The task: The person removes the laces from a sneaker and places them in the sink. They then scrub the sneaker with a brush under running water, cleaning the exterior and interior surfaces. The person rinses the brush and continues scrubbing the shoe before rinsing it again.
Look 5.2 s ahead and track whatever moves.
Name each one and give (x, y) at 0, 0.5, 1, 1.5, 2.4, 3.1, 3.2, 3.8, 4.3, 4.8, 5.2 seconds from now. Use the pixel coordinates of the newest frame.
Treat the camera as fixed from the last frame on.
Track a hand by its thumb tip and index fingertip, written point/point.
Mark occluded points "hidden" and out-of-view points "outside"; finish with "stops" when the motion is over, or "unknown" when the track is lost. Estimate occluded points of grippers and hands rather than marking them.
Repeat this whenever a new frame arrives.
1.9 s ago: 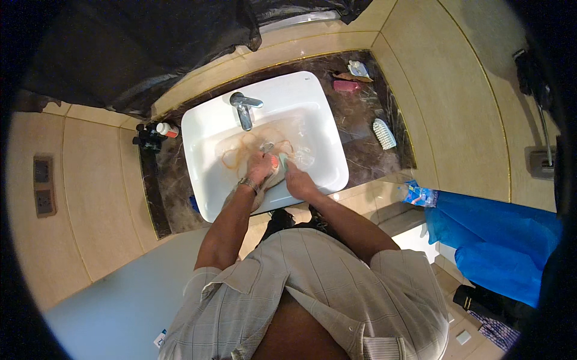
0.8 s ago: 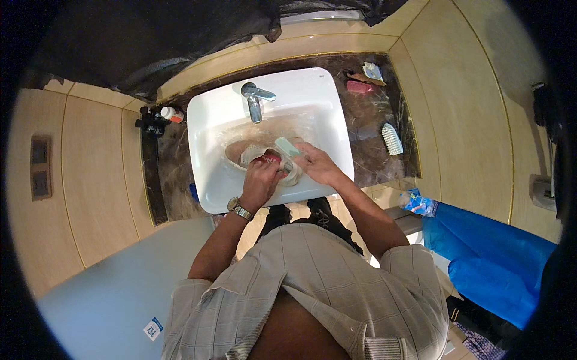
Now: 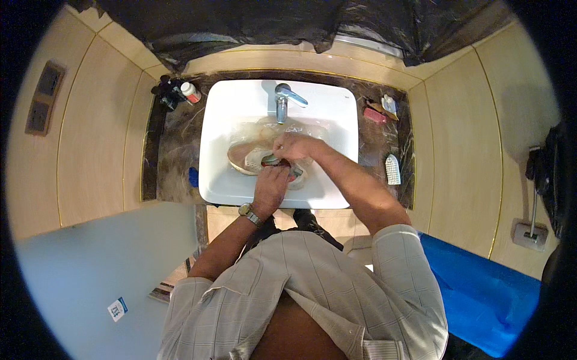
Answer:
beige sneaker with teal and orange sole: (260, 159) (266, 160) (269, 156) (263, 165) (265, 168) (267, 171) (264, 171) (268, 171) (268, 170) (273, 171) (275, 174)
pale green long-handled brush: (274, 158) (281, 155) (276, 160) (277, 164) (280, 170) (276, 170) (275, 170) (285, 174) (279, 174) (279, 173) (287, 177)
left hand: (289, 179)/(286, 171) (253, 175)/(251, 173) (260, 159)/(270, 160) (253, 163)/(269, 160) (257, 166)/(273, 169) (259, 170)/(272, 170) (259, 170)/(271, 169) (261, 169)/(273, 169) (264, 170)/(276, 170) (267, 171)/(279, 171) (270, 170)/(280, 168)
right hand: (276, 154)/(281, 155) (278, 158)/(287, 157) (276, 172)/(286, 162) (269, 159)/(273, 165) (283, 177)/(281, 165) (277, 178)/(278, 175) (279, 179)/(282, 184) (286, 182)/(283, 183) (281, 179)/(278, 178) (279, 175)/(273, 179) (298, 184)/(293, 186)

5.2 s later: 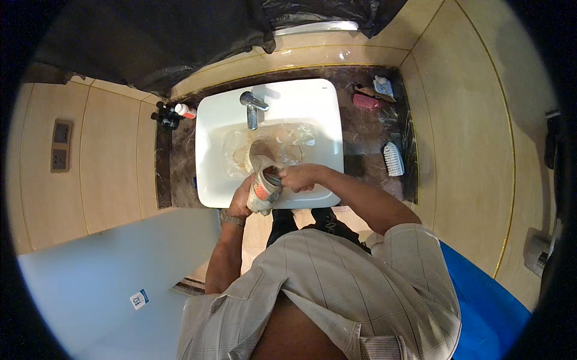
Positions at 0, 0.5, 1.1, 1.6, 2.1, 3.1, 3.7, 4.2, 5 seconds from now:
beige sneaker with teal and orange sole: (262, 175) (263, 174) (259, 171) (231, 162) (219, 157) (229, 163) (235, 170) stops
pale green long-handled brush: (275, 177) (276, 177) (269, 179) (285, 172) (269, 182) (255, 180) (256, 178) (259, 178) (262, 185)
left hand: (256, 172)/(268, 169) (257, 172)/(271, 171) (250, 170)/(266, 169) (225, 173)/(238, 164) (213, 169)/(225, 156) (218, 163)/(238, 161) (223, 168)/(245, 165) (226, 167)/(247, 169) (223, 167)/(241, 168)
right hand: (286, 184)/(283, 185) (282, 181)/(285, 187) (278, 185)/(269, 177) (288, 179)/(285, 169) (280, 189)/(272, 178) (260, 183)/(259, 175) (262, 186)/(264, 179) (268, 184)/(268, 178) (267, 192)/(266, 185)

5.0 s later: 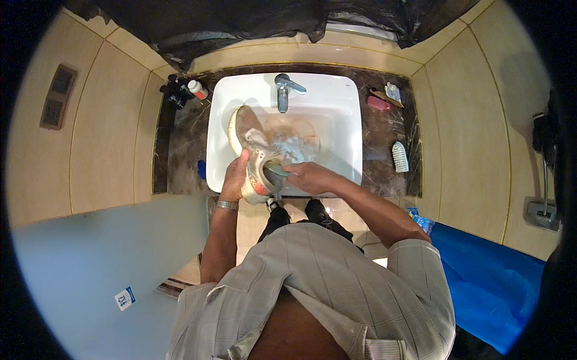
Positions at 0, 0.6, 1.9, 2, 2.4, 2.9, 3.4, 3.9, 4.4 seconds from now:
beige sneaker with teal and orange sole: (254, 153) (268, 153) (267, 156) (266, 157) (255, 144) (245, 138) (260, 164) stops
pale green long-handled brush: (283, 171) hidden (290, 172) (287, 173) (280, 176) (279, 163) (290, 154) hidden hidden
left hand: (242, 150)/(258, 153) (251, 148)/(270, 152) (256, 148)/(265, 152) (254, 149)/(261, 153) (238, 142)/(254, 142) (236, 144)/(248, 140) (247, 169)/(253, 159) (246, 174)/(259, 161) (243, 170)/(260, 163)
right hand: (289, 178)/(286, 172) (279, 158)/(280, 165) (293, 176)/(298, 183) (288, 174)/(294, 182) (287, 177)/(281, 177) (284, 165)/(283, 158) (287, 155)/(282, 156) (281, 165)/(279, 161) (274, 172)/(274, 162)

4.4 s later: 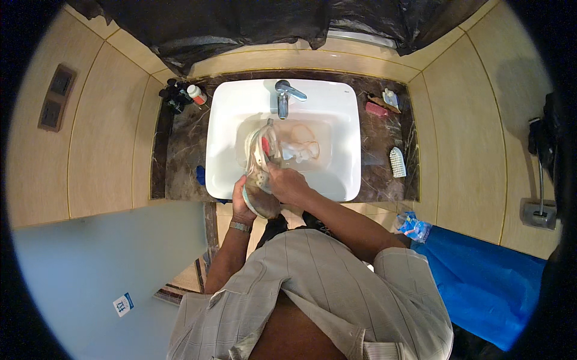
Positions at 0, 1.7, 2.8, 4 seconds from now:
beige sneaker with teal and orange sole: (261, 169) (266, 177) (264, 172) (254, 160)
pale green long-handled brush: hidden (276, 170) (271, 165) (308, 150)
left hand: (243, 176)/(261, 169) (250, 181)/(267, 174) (248, 172)/(263, 169) (254, 152)/(249, 149)
right hand: (274, 178)/(274, 167) (284, 183)/(284, 171) (279, 178)/(280, 172) (311, 156)/(311, 155)

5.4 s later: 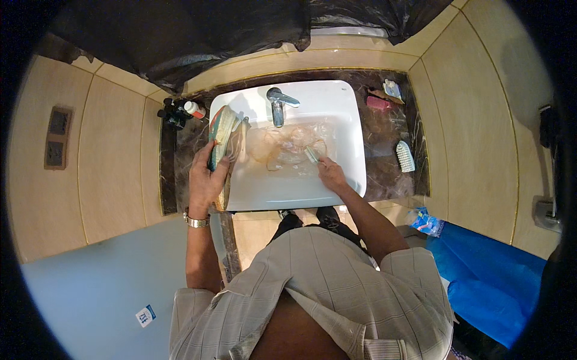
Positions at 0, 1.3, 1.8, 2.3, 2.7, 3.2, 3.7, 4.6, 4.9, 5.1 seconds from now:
beige sneaker with teal and orange sole: (226, 148) (282, 162) (282, 157) (283, 157) (283, 159) (273, 169) (245, 148) (240, 168) (231, 154) (222, 148)
pale green long-handled brush: (315, 159) (299, 80) (293, 80) (294, 81) (293, 81) (301, 92) (329, 100) (330, 150) (324, 158) (315, 163)
left hand: (224, 159)/(211, 141) (262, 164)/(280, 152) (264, 161)/(281, 149) (266, 162)/(282, 150) (266, 163)/(282, 151) (257, 178)/(274, 166) (226, 163)/(244, 147) (236, 164)/(229, 154) (236, 173)/(219, 148) (227, 177)/(209, 148)
right hand: (320, 164)/(319, 160) (292, 87)/(291, 90) (289, 90)/(290, 88) (290, 92)/(291, 90) (289, 92)/(289, 90) (300, 104)/(298, 98) (325, 112)/(323, 107) (328, 159)/(326, 157) (326, 167)/(326, 164) (320, 173)/(323, 168)

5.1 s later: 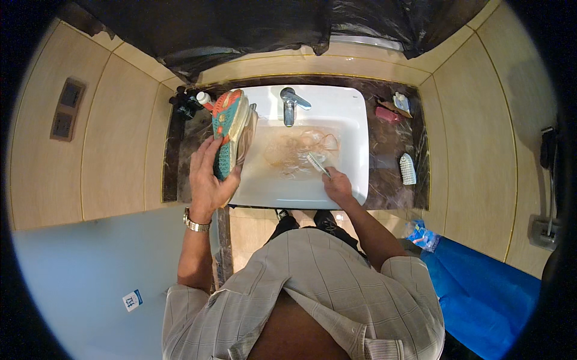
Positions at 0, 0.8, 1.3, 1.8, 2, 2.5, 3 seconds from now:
beige sneaker with teal and orange sole: (233, 139) (218, 145) (209, 155) (201, 177) (207, 184) (253, 173) (253, 179)
left hand: (234, 168)/(220, 138) (218, 178)/(202, 148) (210, 185)/(195, 159) (207, 201)/(187, 182) (216, 208)/(194, 191) (267, 207)/(245, 186) (272, 209)/(250, 191)
right hand: (324, 176)/(327, 172) (322, 178)/(325, 170) (325, 177)/(327, 167) (324, 177)/(327, 167) (321, 177)/(324, 164) (274, 146)/(253, 157) (264, 151)/(254, 159)

